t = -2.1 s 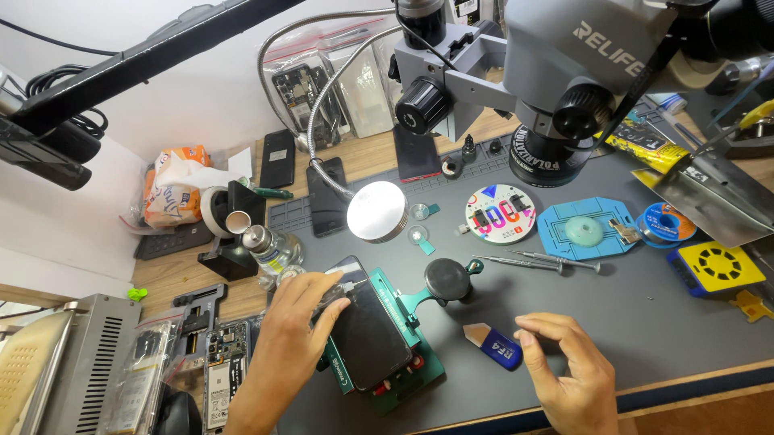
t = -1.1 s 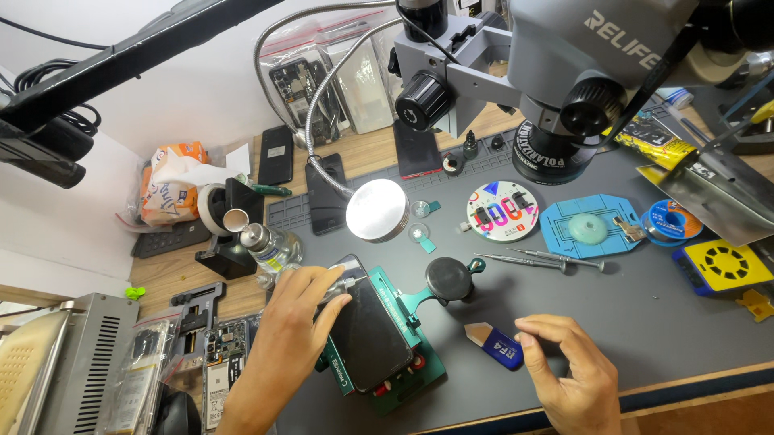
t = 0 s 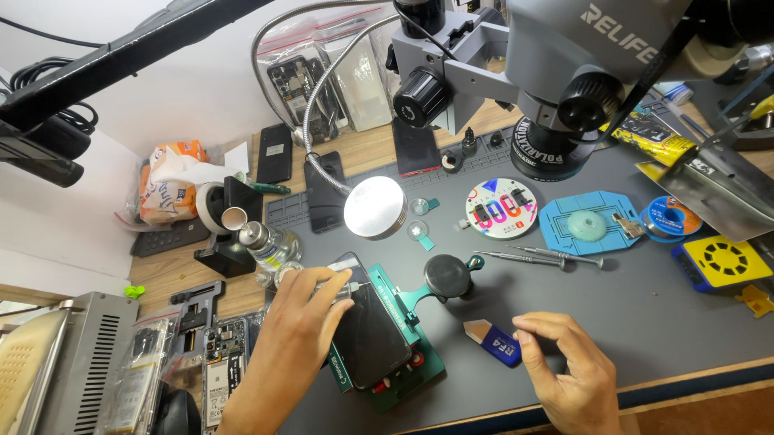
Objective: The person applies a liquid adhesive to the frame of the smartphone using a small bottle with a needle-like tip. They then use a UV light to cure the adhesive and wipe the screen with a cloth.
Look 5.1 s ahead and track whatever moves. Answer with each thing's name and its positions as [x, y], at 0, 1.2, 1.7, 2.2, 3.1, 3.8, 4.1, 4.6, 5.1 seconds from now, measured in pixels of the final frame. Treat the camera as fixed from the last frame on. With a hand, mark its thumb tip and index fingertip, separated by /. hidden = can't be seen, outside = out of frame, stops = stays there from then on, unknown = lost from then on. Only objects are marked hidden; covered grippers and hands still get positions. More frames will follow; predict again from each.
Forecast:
small clear needle-tip bottle: [343, 291] [357, 315] [395, 356] [434, 398] [550, 306] stops
black smartphone: [368, 326] [368, 326] [368, 326] [368, 326] [368, 326] [368, 326] [356, 320] [342, 313] [342, 311]
green phone clamp with suction arm: [399, 323] [399, 323] [399, 323] [399, 323] [399, 323] [399, 323] [396, 317] [371, 303] [371, 303]
left hand: [346, 306]/[346, 271] [357, 324]/[367, 298] unknown
right hand: [523, 334]/[520, 326] [524, 333]/[519, 325] [514, 332]/[508, 323] outside/[456, 401] [575, 331]/[587, 309] [486, 387]/[515, 361] [367, 423]/[422, 345] [397, 382]/[404, 303] [415, 341]/[419, 293]

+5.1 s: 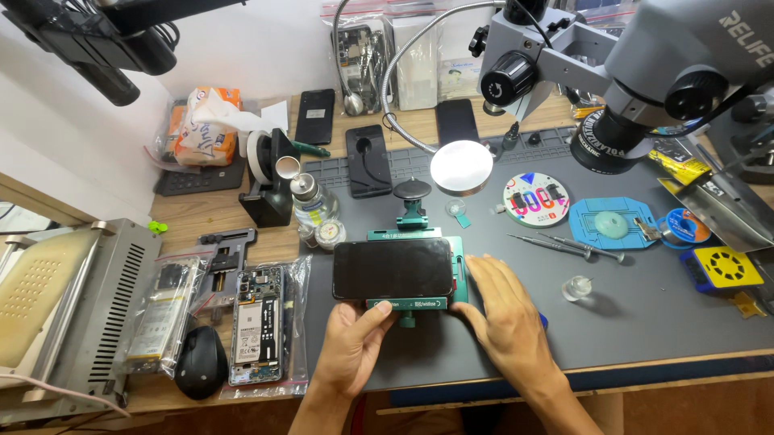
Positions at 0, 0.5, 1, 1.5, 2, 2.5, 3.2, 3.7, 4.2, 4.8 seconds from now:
small clear needle-tip bottle: [577, 288] [580, 294] [487, 329] [442, 331] [436, 327] [431, 324] [447, 325] [496, 322] [609, 283] [600, 288]
black smartphone: [393, 268] [394, 270] [396, 277] [396, 279] [393, 280] [393, 281] [394, 280] [393, 280] [395, 290] [385, 298]
green phone clamp with suction arm: [411, 268] [413, 268] [413, 274] [412, 275] [410, 276] [409, 277] [410, 276] [409, 277] [415, 287] [407, 297]
left hand: [389, 303]/[388, 278] [391, 307]/[396, 293] [395, 314]/[396, 287] [395, 317]/[399, 294] [394, 318]/[396, 304] [394, 320]/[392, 298] [395, 320]/[398, 304] [392, 320]/[396, 296] [381, 324]/[381, 301] [360, 324]/[334, 325]
right hand: [455, 305]/[469, 260] [552, 288]/[571, 273] [467, 347]/[484, 309] [436, 347]/[437, 312] [429, 342]/[428, 307] [425, 337]/[423, 304] [440, 335]/[438, 302] [484, 333]/[486, 303] [588, 294]/[611, 271] [495, 288]/[483, 265]

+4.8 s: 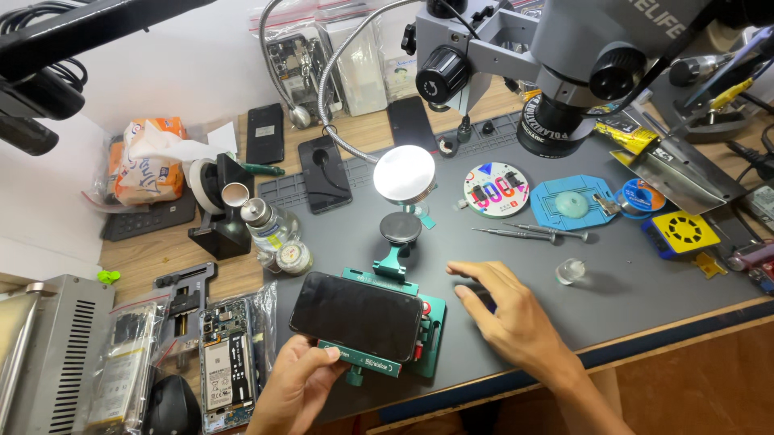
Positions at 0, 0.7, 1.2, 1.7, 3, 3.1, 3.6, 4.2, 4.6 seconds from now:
black smartphone: [357, 317] [356, 315] [379, 288] stops
green phone clamp with suction arm: [380, 312] [381, 310] [404, 293] stops
left hand: [334, 348]/[307, 354] [345, 345]/[326, 315] [343, 301]/[342, 276] [332, 293]/[343, 271] [338, 320]/[344, 354] [340, 321]/[341, 355] [344, 325]/[331, 354] [340, 320]/[348, 333] [334, 316]/[351, 345]
right hand: [462, 292]/[449, 270] [422, 258]/[412, 220] [472, 255]/[479, 224] [473, 263]/[475, 229] [432, 343]/[433, 315] [430, 347]/[430, 315] [432, 347]/[432, 313] [442, 342]/[440, 315] [443, 336]/[439, 315]

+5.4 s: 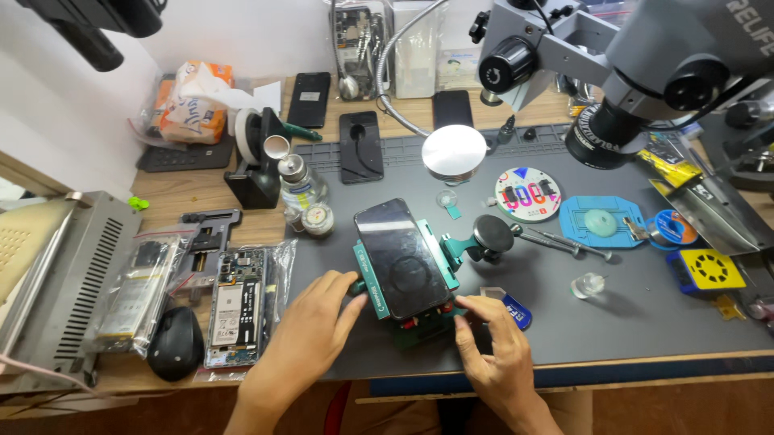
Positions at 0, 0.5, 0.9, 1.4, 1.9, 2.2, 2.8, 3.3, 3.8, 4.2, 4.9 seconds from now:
white tissue: [214, 88] [214, 88] [214, 88] [214, 88] [214, 88] [199, 80] [294, 189] [369, 215] [384, 224] [392, 240] [435, 339]
left hand: [363, 301]/[362, 284] [364, 288]/[366, 246] [357, 299]/[372, 263] [315, 294]/[317, 270] [174, 152]/[173, 115] [230, 114]/[236, 105] [304, 249]/[308, 220] [377, 293]/[377, 256] [374, 297]/[377, 267] [379, 311]/[381, 281] [381, 363]/[387, 350]
right hand: [458, 322]/[460, 301] [457, 323]/[458, 303] [457, 322]/[459, 303] [458, 322]/[459, 302] [467, 312]/[466, 296] [487, 298]/[489, 283] [457, 319]/[454, 305] [464, 327]/[463, 309] [462, 327]/[460, 311] [459, 328]/[455, 311] [484, 350]/[476, 323]

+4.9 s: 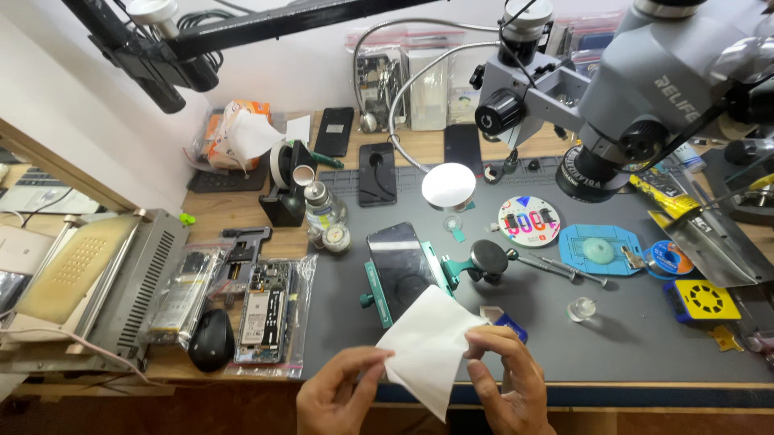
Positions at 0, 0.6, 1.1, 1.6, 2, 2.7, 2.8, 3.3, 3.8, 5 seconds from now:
green phone clamp with suction arm: [437, 272] [437, 272] [437, 272] [437, 272] [437, 272] [428, 291] [426, 290] [446, 268] [418, 320] [416, 303]
white tissue: [429, 347] [440, 331] [408, 236] [430, 260] [447, 297] [338, 295] [344, 295] [356, 301] [351, 303] [354, 316]
left hand: [383, 365]/[389, 354] [405, 354]/[417, 332] [406, 252]/[409, 244] [432, 301]/[440, 274] [444, 337]/[455, 312] [342, 282]/[337, 261] [368, 286]/[361, 254] [376, 291]/[373, 272] [375, 307]/[376, 299] [389, 300]/[374, 308]
right hand: [474, 360]/[468, 336] [449, 335]/[450, 319] [496, 328]/[486, 317] [507, 334]/[500, 322] [511, 298]/[524, 263] [503, 247]/[498, 215] [483, 250]/[473, 220] [384, 287]/[377, 274] [383, 288]/[375, 275] [391, 273]/[451, 289]

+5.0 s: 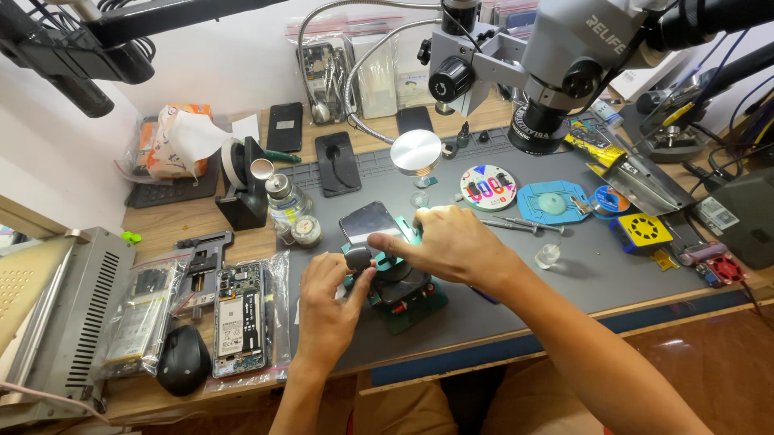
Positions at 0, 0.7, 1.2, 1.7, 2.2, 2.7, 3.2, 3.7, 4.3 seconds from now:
green phone clamp with suction arm: [398, 273] [400, 267] [400, 262] [381, 284] [391, 293] stops
left hand: [372, 271]/[358, 283] [371, 272]/[371, 267] [369, 270]/[371, 267] [357, 274]/[359, 278] [360, 280]/[357, 276] stops
right hand: [371, 240]/[430, 251] [400, 231]/[416, 242] [405, 231]/[420, 240] [414, 263]/[347, 257] [367, 269]/[383, 274] [358, 286]/[341, 238] [363, 275]/[377, 256] [376, 273]/[362, 264] [364, 269]/[379, 245]

